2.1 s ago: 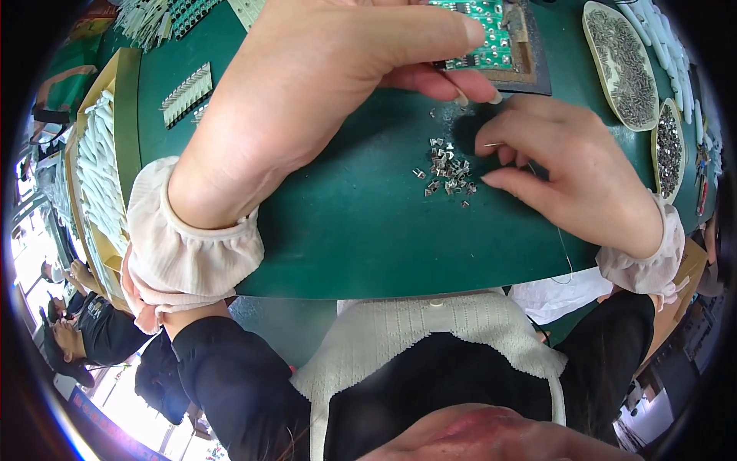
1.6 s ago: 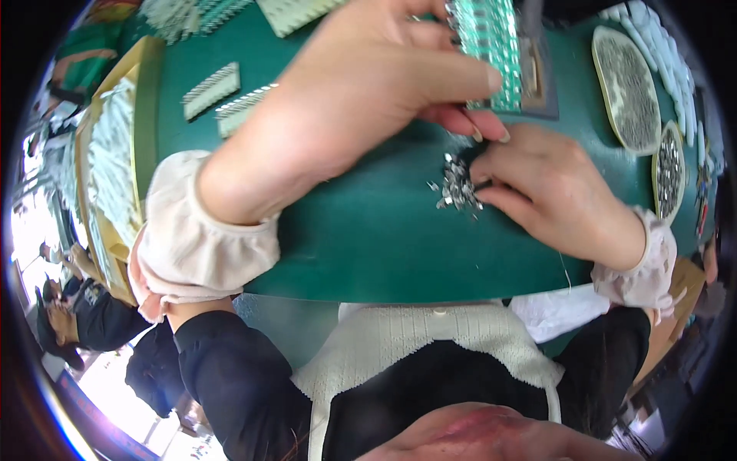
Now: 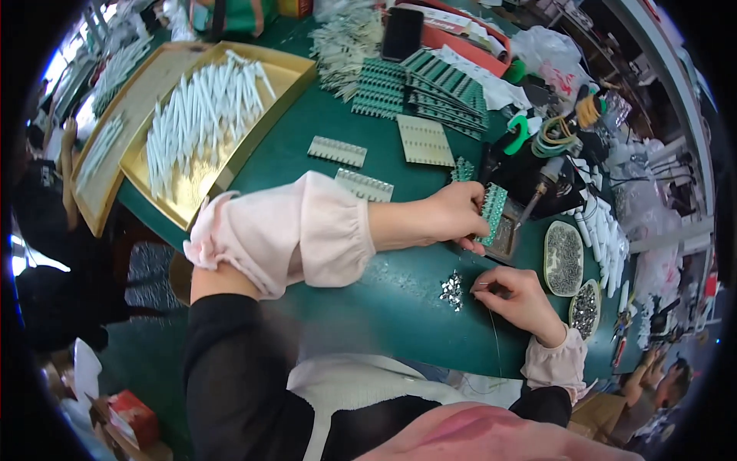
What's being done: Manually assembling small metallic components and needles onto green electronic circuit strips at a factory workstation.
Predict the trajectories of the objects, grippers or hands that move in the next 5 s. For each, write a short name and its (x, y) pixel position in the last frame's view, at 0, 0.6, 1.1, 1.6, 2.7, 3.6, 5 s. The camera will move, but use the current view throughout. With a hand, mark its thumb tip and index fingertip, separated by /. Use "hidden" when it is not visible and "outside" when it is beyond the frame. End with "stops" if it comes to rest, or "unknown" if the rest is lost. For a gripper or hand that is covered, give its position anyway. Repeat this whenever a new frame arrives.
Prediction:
green circuit strip: (492, 213) (479, 213) (481, 237) (481, 237) (485, 238) (497, 224) (476, 257)
thin solder wire: (494, 328) (502, 325) (510, 315) (511, 312) (517, 318) (513, 300) (483, 310)
left hand: (489, 233)/(485, 217) (483, 220)/(481, 213) (486, 246)/(485, 237) (486, 244)/(484, 229) (491, 248)/(491, 229) (501, 223)/(504, 198) (464, 247)/(450, 235)
right hand: (481, 292)/(482, 285) (485, 283)/(492, 278) (497, 266)/(498, 258) (499, 265)/(502, 256) (496, 269)/(503, 246) (514, 239)/(520, 240) (485, 253)/(481, 257)

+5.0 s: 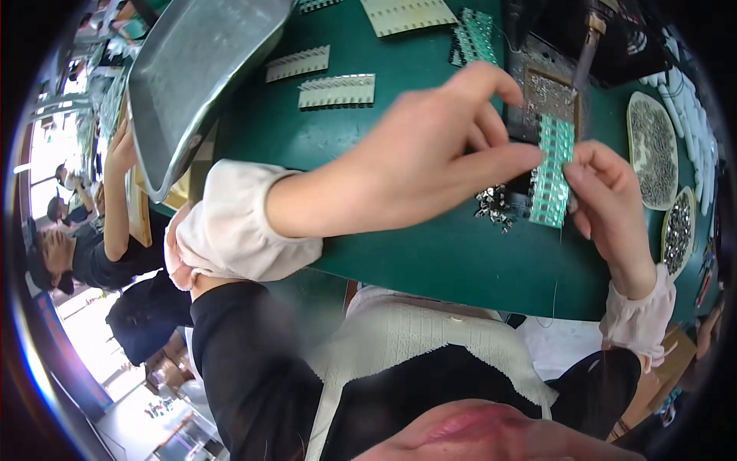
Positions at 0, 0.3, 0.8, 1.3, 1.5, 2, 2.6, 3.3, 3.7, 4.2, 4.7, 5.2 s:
green circuit strip: (552, 171) (541, 195) (540, 194) (540, 197) (539, 196) (538, 194) (538, 193) (532, 201) (531, 205) (532, 187) (528, 92) (540, 123)
thin solder wire: (558, 259) (556, 270) (557, 271) (558, 273) (558, 272) (558, 270) (559, 272) (557, 273) (557, 280) (558, 265) (554, 277) (564, 266)
short cream-backed circuit strip: (297, 63) (297, 63) (297, 63) (335, 89) (335, 95) (328, 96) (124, 80) (124, 80) outside outside stops
cream-backed circuit strip with metal clips: (336, 91) (345, 98) (344, 127) (342, 160) (327, 145) (184, 127) (106, 128) (106, 128) outside outside stops
silver metal tray: (196, 69) (196, 69) (196, 69) (196, 69) (196, 69) (196, 69) (196, 69) (183, 11) outside outside stops
left hand: (524, 167)/(504, 140) (348, 115)/(345, 61) (350, 131)/(340, 105) (348, 174)/(346, 125) (330, 155)/(313, 102) (308, 140)/(318, 109) (165, 117)/(141, 106) (209, 67)/(203, 55) (243, 57)/(241, 42) (490, 190)/(499, 155) (531, 76)/(532, 72) (544, 118)/(546, 109)
right hand: (565, 165)/(560, 170) (554, 189)/(553, 193) (553, 188)/(555, 191) (552, 193)/(555, 196) (552, 192)/(557, 195) (553, 190)/(557, 194) (551, 191)/(555, 195) (546, 199)/(550, 202) (544, 205)/(551, 207) (546, 190)/(548, 190) (536, 211)/(540, 196) (553, 214)/(557, 203)

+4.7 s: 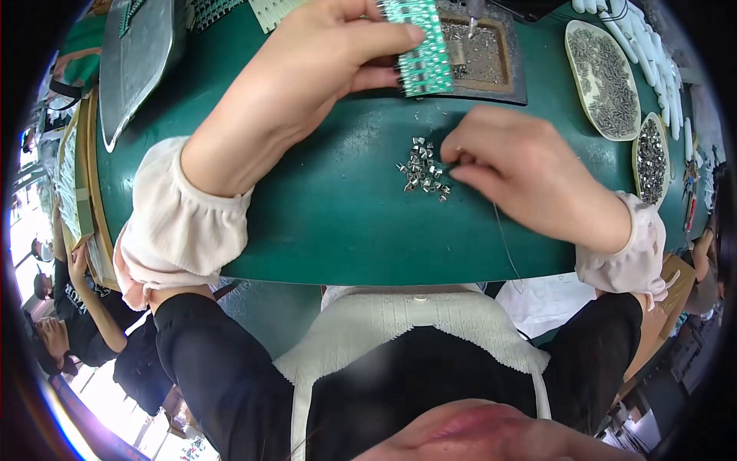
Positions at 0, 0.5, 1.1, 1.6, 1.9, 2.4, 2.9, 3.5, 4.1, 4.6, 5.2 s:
green circuit strip: (419, 44) (439, 71) (447, 85) (448, 90) (450, 93) (450, 69) (459, 55) (467, 55) (458, 70) (444, 42) (479, 83)
thin solder wire: (501, 228) (507, 214) (522, 189) (525, 192) (529, 194) (526, 186) (540, 174) (538, 174) (531, 243) (530, 209) (527, 175)
left hand: (415, 27)/(421, 24) (439, 64)/(444, 56) (444, 83)/(453, 63) (451, 88)/(455, 55) (453, 96)/(456, 58) (447, 65)/(442, 36) (457, 44)/(445, 7) (462, 43)/outside (450, 52)/(439, 14) (446, 48)/(430, 34) (474, 76)/(460, 60)
right hand: (462, 164)/(461, 146) (480, 162)/(481, 149) (495, 110)/(490, 96) (499, 117)/(490, 81) (497, 115)/(492, 81) (510, 96)/(503, 69) (522, 65)/(529, 66) (526, 63)/(528, 63) (493, 185)/(499, 166) (468, 181)/(473, 165) (524, 118)/(526, 109)

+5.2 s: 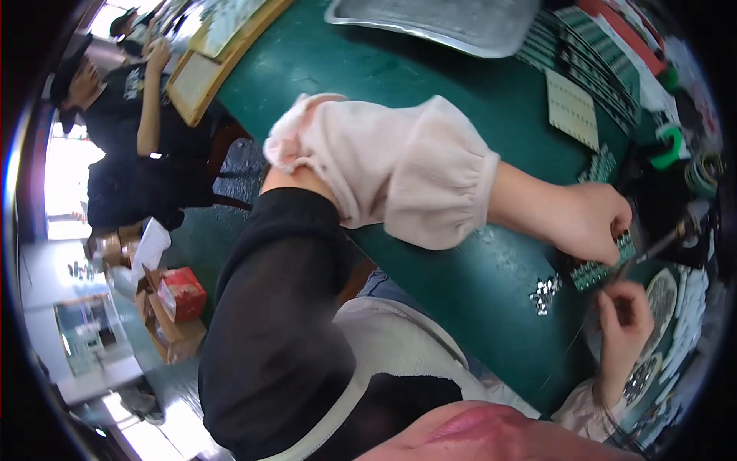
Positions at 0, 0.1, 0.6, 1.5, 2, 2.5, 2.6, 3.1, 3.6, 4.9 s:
green circuit strip: (603, 262) (604, 259) (599, 257) (596, 258) (599, 256) (613, 239) (618, 241) (623, 239) (613, 249) (597, 245)
thin solder wire: (578, 332) (579, 332) (586, 329) (590, 342) (590, 340) (606, 342) (605, 341) (605, 337) (566, 369) (579, 325)
left hand: (606, 257)/(603, 239) (605, 250)/(603, 229) (608, 257)/(610, 242) (606, 256)/(612, 236) (608, 252)/(613, 235) (617, 231)/(618, 205) (623, 234)/(624, 207) (634, 234)/(634, 202) (623, 237)/(626, 208) (611, 228)/(612, 217)
right hand: (602, 297)/(607, 293) (605, 289)/(611, 285) (608, 282)/(615, 274) (602, 283)/(618, 266) (601, 283)/(619, 262) (634, 267)/(635, 273) (636, 267)/(638, 270) (635, 266)/(638, 269) (559, 317)/(577, 308) (601, 287)/(606, 276)

